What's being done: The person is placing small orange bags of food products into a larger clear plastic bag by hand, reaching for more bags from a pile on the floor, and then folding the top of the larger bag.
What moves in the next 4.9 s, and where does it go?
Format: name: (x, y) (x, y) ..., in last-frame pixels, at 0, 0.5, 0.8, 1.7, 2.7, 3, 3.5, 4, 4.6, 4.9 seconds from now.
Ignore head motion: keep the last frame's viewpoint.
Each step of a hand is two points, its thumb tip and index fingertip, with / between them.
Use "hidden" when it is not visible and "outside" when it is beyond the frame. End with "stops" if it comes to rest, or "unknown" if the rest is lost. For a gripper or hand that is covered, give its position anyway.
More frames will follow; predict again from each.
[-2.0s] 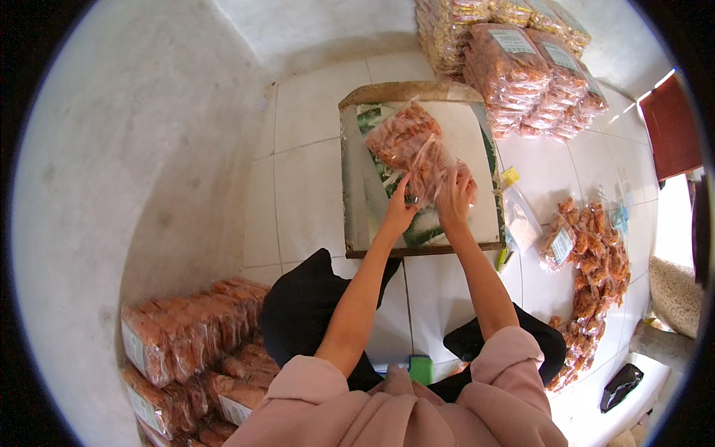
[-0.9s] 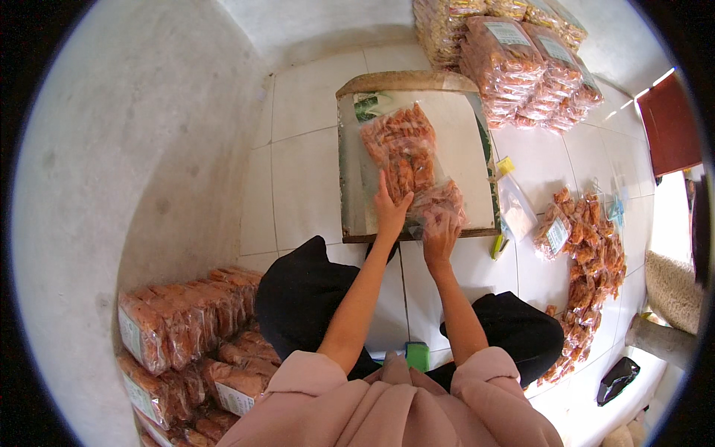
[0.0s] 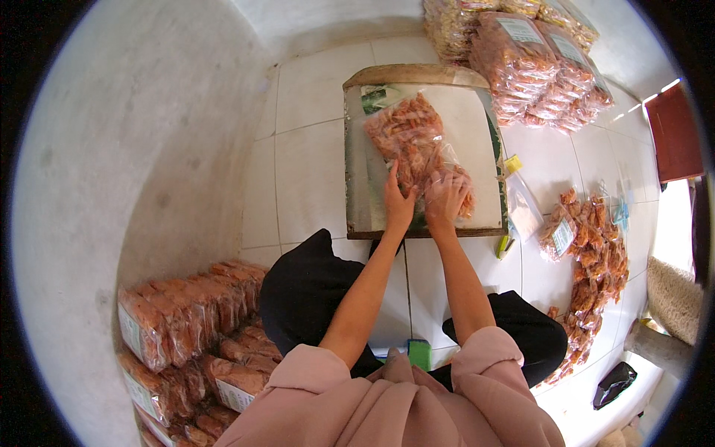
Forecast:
left hand: (416, 186)/(397, 158) (420, 185)/(397, 161) (423, 175)/(393, 158) (430, 164)/(433, 150) (418, 179)/(383, 168) (407, 167)/(388, 144) (426, 236)/(422, 227) (414, 198)/(402, 182) (404, 172)/(391, 159) (403, 160)/(388, 149)
right hand: (437, 180)/(440, 173) (431, 177)/(443, 167) (433, 183)/(438, 168) (438, 208)/(460, 179) (449, 193)/(469, 185) (437, 209)/(460, 195) (444, 220)/(465, 204) (430, 215)/(440, 195) (424, 169)/(438, 146) (425, 172)/(436, 155)

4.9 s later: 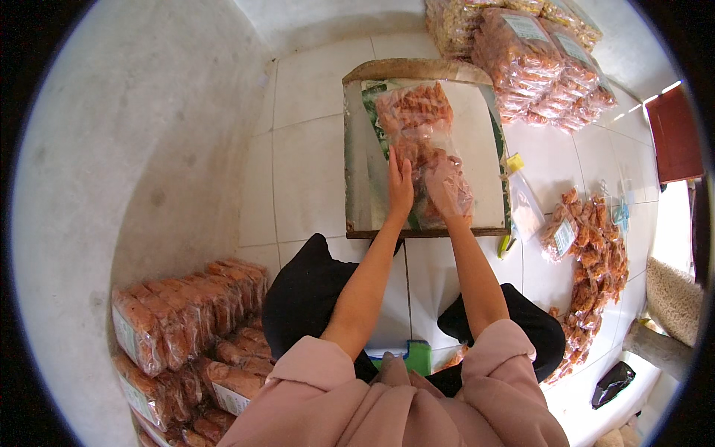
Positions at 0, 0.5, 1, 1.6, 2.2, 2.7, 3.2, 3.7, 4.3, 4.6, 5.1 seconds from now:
bunch of small orange snack packets: (449, 190) (449, 187) (443, 191) (436, 200) (450, 194) (448, 190) (456, 189) (453, 184) (451, 174) (451, 175) (453, 179)
left hand: (407, 157)/(391, 146) (430, 157)/(390, 139) (422, 147)/(383, 134) (418, 150)/(380, 126) (425, 154)/(399, 120) (424, 161)/(429, 153) (438, 223)/(410, 183) (425, 209)/(421, 182) (417, 167)/(405, 138) (419, 165)/(406, 139) (432, 147)/(406, 122)
right hand: (429, 170)/(441, 152) (425, 169)/(430, 149) (423, 186)/(430, 161) (413, 226)/(450, 206) (444, 204)/(471, 199) (438, 199)/(457, 192) (447, 201)/(460, 191) (440, 187)/(439, 170) (432, 169)/(435, 162) (434, 167)/(438, 164) (432, 178)/(441, 168)

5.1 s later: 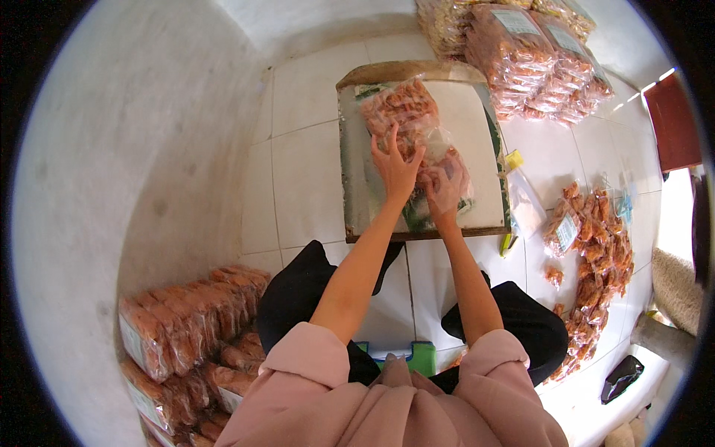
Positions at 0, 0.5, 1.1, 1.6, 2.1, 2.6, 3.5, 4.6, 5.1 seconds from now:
large clear plastic bag of orange snack packets: (411, 139) (413, 139) (408, 139) (412, 148) (412, 149) (400, 140) (395, 146) (395, 137) (390, 136)
bunch of small orange snack packets: (446, 179) (450, 181) (444, 185) (455, 200) (480, 204) (467, 209) (479, 194) stops
left hand: (422, 148)/(395, 124) (423, 152)/(421, 131) (412, 158)/(407, 138) (441, 232)/(436, 223) (469, 219)/(457, 202) (406, 179)/(381, 159) (368, 169)/(358, 156) (377, 160)/(362, 147) (384, 150)/(364, 130)
right hand: (424, 179)/(432, 168) (442, 198)/(451, 175) (437, 205)/(449, 190) (452, 222)/(464, 212) (473, 214)/(499, 190) (467, 228)/(474, 212) (409, 212)/(407, 188) (384, 169)/(406, 144) (384, 164)/(398, 142)

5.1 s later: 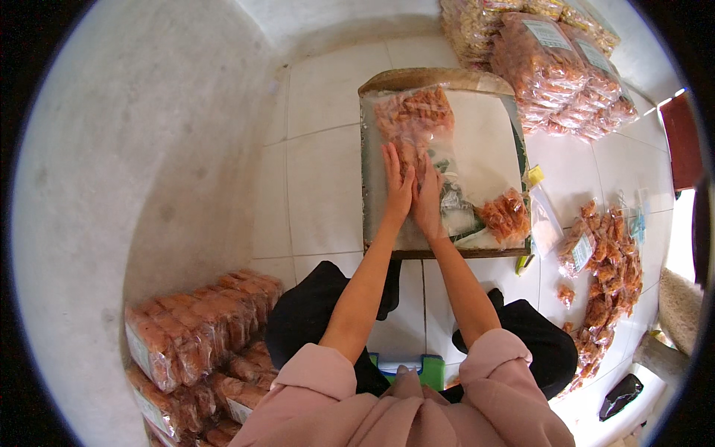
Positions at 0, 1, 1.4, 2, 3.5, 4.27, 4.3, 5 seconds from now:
left hand: (411, 163)/(391, 140) (404, 177)/(377, 154) (402, 194)/(377, 174) (420, 166)/(419, 154) (450, 184)/(445, 166) (468, 249)/(461, 231) (474, 249)/(467, 233) (494, 224)/(480, 210)
right hand: (409, 176)/(425, 154) (406, 190)/(438, 158) (435, 170)/(456, 161) (424, 192)/(436, 179) (457, 230)/(454, 210) (530, 213)/(541, 204) (530, 207)/(543, 197) (510, 224)/(524, 202)

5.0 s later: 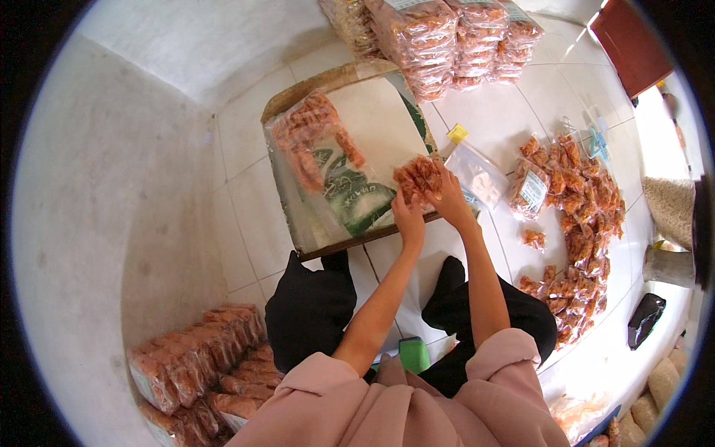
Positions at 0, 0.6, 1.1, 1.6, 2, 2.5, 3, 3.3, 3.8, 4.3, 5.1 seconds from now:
large clear plastic bag of orange snack packets: (324, 154) (324, 154) (324, 154) (324, 154) (327, 153) (329, 152) (333, 152) (331, 152) (333, 151) (333, 149) (338, 143)
bunch of small orange snack packets: (419, 180) (426, 174) (421, 173) (426, 168) (409, 229) (370, 222) (366, 198) (356, 187) (347, 196) (342, 176) (339, 147)
left hand: (414, 194)/(400, 186) (424, 193)/(402, 176) (407, 190)/(404, 174) (412, 183)/(408, 171) (348, 226)/(345, 229) (309, 167)/(310, 153) (330, 165)/(335, 150) (322, 166)/(329, 149) stops
right hand: (426, 188)/(435, 163) (434, 179)/(439, 157) (413, 197)/(439, 155) (418, 185)/(444, 156) (407, 244)/(435, 219) (375, 239)/(387, 205) (363, 219)/(388, 191) (349, 207)/(374, 182) (346, 211)/(361, 186) (339, 189)/(355, 161) (344, 172)/(353, 142)

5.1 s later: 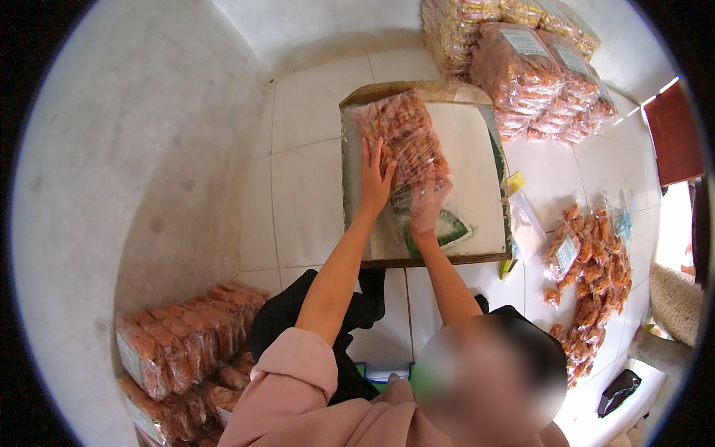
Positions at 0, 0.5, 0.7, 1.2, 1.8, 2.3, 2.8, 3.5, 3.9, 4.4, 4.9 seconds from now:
small orange snack packet: (536, 334) (536, 334) (536, 334) (536, 334) (536, 334) (533, 330) (594, 329) (589, 272) (515, 241) (478, 264) (431, 250)
right hand: (415, 187)/(437, 162) (460, 238)/(471, 221) (540, 262)/(553, 250) (601, 382)/(606, 376) (526, 352)/(533, 349) (530, 331)/(549, 331) (582, 324)/(580, 324) (582, 283)/(575, 267) (508, 245)/(504, 231) (470, 256)/(476, 253) (427, 252)/(433, 240)

